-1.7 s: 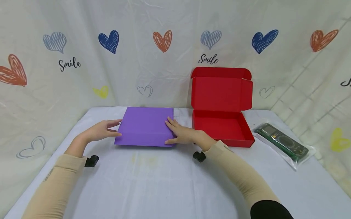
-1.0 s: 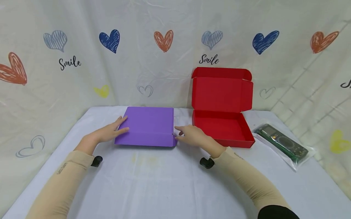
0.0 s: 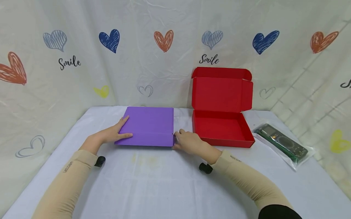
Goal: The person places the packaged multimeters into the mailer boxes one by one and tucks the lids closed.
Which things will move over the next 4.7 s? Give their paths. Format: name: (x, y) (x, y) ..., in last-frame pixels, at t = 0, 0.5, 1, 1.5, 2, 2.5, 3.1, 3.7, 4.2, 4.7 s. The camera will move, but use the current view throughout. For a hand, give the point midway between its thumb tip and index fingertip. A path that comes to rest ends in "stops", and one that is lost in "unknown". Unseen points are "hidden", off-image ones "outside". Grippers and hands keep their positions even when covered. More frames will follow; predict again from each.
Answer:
right hand: (180, 144) (179, 146) (179, 148) (178, 147) (178, 141) (175, 136) (170, 129) stops

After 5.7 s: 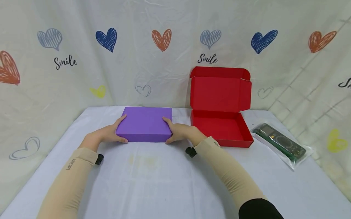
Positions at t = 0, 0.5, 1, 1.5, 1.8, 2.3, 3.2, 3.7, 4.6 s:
left hand: (131, 127) (131, 128) (130, 128) (130, 127) (129, 127) (129, 127) (157, 112) (176, 103) (199, 113)
right hand: (168, 130) (169, 130) (169, 129) (168, 129) (168, 128) (168, 130) (194, 125) (216, 112) (265, 105)

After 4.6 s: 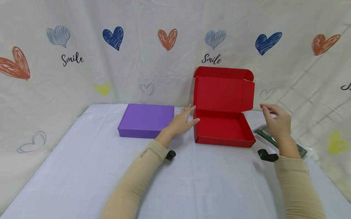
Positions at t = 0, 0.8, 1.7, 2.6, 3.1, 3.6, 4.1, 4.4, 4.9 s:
multimeter in plastic bag: (280, 143) (280, 143) (281, 142) (281, 141) (284, 135) (282, 127) (274, 119) (266, 114) (251, 110)
left hand: (203, 113) (206, 125) (205, 127) unknown
right hand: (268, 105) (273, 123) (272, 131) (272, 130) (274, 123) (272, 117) (265, 113) (259, 111) (243, 109)

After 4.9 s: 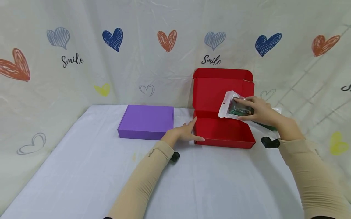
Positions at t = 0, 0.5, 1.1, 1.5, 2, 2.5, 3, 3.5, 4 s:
multimeter in plastic bag: (251, 112) (236, 118) (230, 119) (228, 121) (229, 121) (230, 122) (222, 124) (221, 126) (222, 128)
right hand: (243, 110) (228, 116) (222, 120) (221, 122) (222, 123) (223, 124) (217, 126) (215, 131) (220, 130)

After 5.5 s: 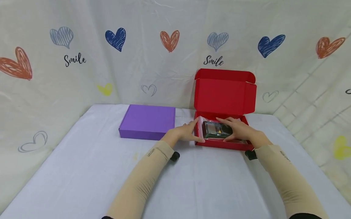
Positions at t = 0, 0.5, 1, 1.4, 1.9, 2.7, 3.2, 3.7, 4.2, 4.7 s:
left hand: (206, 129) (201, 115) (196, 106) (199, 106) (202, 100) (199, 100) (199, 102) unknown
right hand: (225, 130) (233, 121) (251, 104) (264, 98) (260, 100) (260, 101) (260, 105) (262, 105) (260, 105) (259, 104)

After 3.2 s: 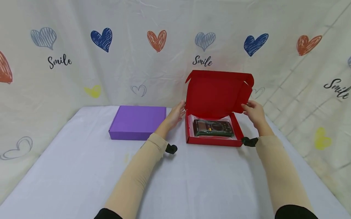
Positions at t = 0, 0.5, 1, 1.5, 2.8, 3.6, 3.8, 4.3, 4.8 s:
red mailer box: (216, 112) (217, 112) (216, 113) (216, 113) (213, 115) (213, 119) stops
right hand: (248, 101) (249, 102) (248, 102) (246, 101) (245, 107) (246, 112) (246, 112) (249, 105) (254, 101)

